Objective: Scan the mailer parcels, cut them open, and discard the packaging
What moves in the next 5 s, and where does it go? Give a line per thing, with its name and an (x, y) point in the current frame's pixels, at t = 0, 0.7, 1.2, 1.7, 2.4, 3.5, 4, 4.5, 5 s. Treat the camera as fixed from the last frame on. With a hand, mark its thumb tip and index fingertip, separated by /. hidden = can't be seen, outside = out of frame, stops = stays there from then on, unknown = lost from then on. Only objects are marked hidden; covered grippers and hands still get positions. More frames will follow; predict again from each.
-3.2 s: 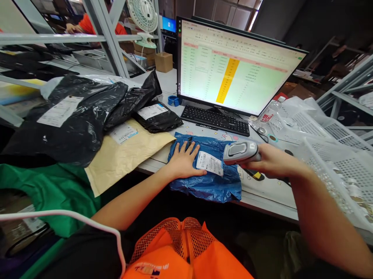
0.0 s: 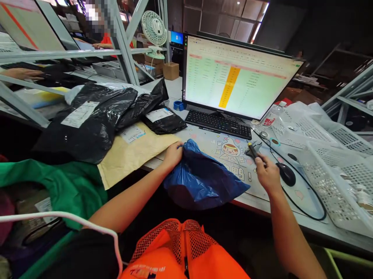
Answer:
blue plastic mailer: (201, 178) (200, 160) (205, 159) (204, 162) (195, 161) hidden hidden hidden hidden
black and yellow utility knife: (254, 153) (212, 174) (241, 176) (256, 180) stops
clear pouch with light blue trim: hidden hidden hidden hidden (187, 164) (198, 182) (196, 149) (208, 153) (213, 156)
pink adhesive bra cups: hidden hidden hidden hidden hidden (197, 186) (199, 150) (209, 154) (214, 159)
left hand: (186, 144)/(187, 149) (171, 123)/(174, 135) (190, 127)/(188, 127) (216, 156)/(214, 159) (177, 179)/(171, 185) (183, 190)/(184, 179) (195, 151)/(198, 145) (204, 158)/(200, 142) (204, 174)/(197, 152)
right hand: (257, 158)/(255, 154) (218, 175)/(211, 170) (246, 181)/(243, 173) (219, 148)/(212, 145) (206, 149)/(213, 142) unknown

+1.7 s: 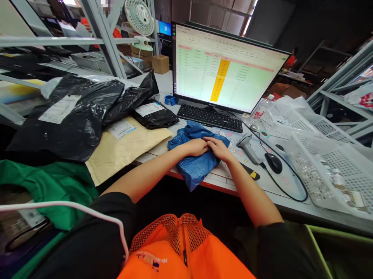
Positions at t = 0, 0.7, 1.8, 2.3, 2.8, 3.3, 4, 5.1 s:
blue plastic mailer: (197, 155) (188, 155) hidden hidden hidden hidden hidden hidden
clear pouch with light blue trim: hidden (179, 157) (191, 174) (189, 142) (201, 146) (205, 149) (187, 147) (193, 167)
pink adhesive bra cups: hidden hidden (190, 177) (191, 142) (202, 146) (206, 151) (188, 150) (192, 167)
left hand: (209, 149)/(207, 153) (170, 171)/(164, 178) (176, 181)/(177, 171) (187, 143)/(190, 138) (196, 150)/(192, 136) (197, 165)/(189, 145) (182, 148)/(174, 138) (189, 143)/(188, 145)
right hand: (211, 141)/(204, 139) (199, 143)/(206, 136) unknown

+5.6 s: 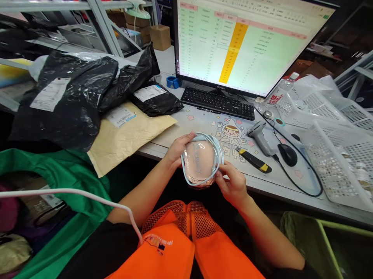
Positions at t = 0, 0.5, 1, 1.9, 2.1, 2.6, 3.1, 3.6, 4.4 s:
clear pouch with light blue trim: (201, 160) (207, 155) (212, 151) (205, 185) (205, 178) (204, 137) (207, 136) (214, 124) (195, 122)
pink adhesive bra cups: (200, 160) (206, 155) (211, 151) (202, 184) (202, 177) (202, 138) (207, 140) (226, 119) (234, 120)
left hand: (196, 132)/(198, 136) (195, 133)/(197, 135) (206, 160)/(201, 143) (205, 158)/(204, 149) (209, 161)/(210, 149) (202, 145)/(197, 126) (204, 134)/(201, 128) (198, 118)/(199, 120) (228, 138)/(236, 102)
right hand: (218, 173)/(214, 168) (228, 163)/(224, 160) (234, 161)/(232, 160) (222, 175)/(219, 177) (218, 157)/(213, 158) (214, 125)/(214, 125) (223, 119)/(217, 127) (237, 117)/(233, 116) (241, 124)/(240, 122)

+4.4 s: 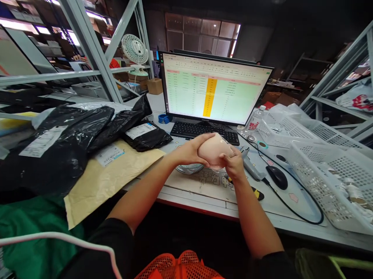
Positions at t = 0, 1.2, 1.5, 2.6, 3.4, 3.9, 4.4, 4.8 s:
pink adhesive bra cups: (214, 150) (203, 161) (203, 160) (201, 163) (200, 154) (199, 163) (204, 147) (212, 148)
left hand: (211, 168)/(214, 135) (199, 141)/(199, 146) (203, 148)/(202, 149) (204, 153)/(202, 150) (172, 131)/(199, 136) (200, 146)/(194, 151) (199, 144)/(197, 140) (202, 146)/(200, 143)
right hand: (219, 154)/(221, 151) (205, 155)/(206, 151) (206, 155)/(205, 150) (207, 153)/(207, 150) (200, 165)/(199, 158) (211, 150)/(205, 154) (211, 149)/(215, 147) (217, 148)/(222, 142)

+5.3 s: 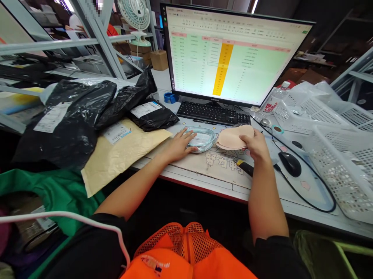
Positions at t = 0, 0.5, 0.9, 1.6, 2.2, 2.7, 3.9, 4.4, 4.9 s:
clear pouch with light blue trim: (200, 139) (203, 141) (205, 142) (196, 139) (189, 140) stops
pink adhesive bra cups: (234, 138) (205, 142) (205, 142) (196, 140) (189, 140) stops
small white sticker: hidden hidden hidden hidden hidden (301, 149) (300, 145) (215, 163) hidden
black marker pen: (199, 120) (199, 120) (199, 120) (199, 120) (199, 120) (199, 120) (199, 120) (210, 122) (211, 121)
left hand: (197, 148)/(196, 134) (203, 150)/(202, 137) (202, 153)/(202, 138) (194, 150)/(192, 136) (233, 144)/(233, 132) (299, 149)/(307, 146) (298, 144)/(293, 142) (212, 161)/(209, 164) (211, 158)/(209, 156)
right hand: (239, 135)/(242, 130) (202, 143)/(201, 139) (216, 144)/(215, 134) unknown

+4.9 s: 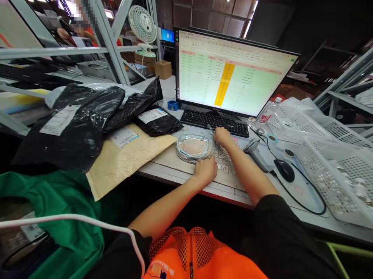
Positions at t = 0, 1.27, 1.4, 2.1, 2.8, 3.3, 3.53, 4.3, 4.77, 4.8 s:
black marker pen: (212, 129) (225, 150) (225, 150) (225, 151) (225, 151) (226, 150) (226, 151) (228, 149) (236, 154) (236, 156)
left hand: (214, 164)/(212, 162) (215, 183)/(212, 178) (215, 183)/(212, 178) (215, 182)/(211, 179) (215, 182)/(211, 179) (215, 183)/(211, 179) (215, 183)/(211, 179) (215, 182)/(212, 179) stops
right hand: (216, 135)/(216, 134) (220, 163)/(220, 163) (219, 162)/(219, 164) (218, 164)/(218, 165) (219, 164)/(219, 165) (220, 163)/(221, 165) (220, 164)/(220, 165) (221, 161)/(222, 162) (242, 148)/(228, 163) (242, 150)/(228, 165)

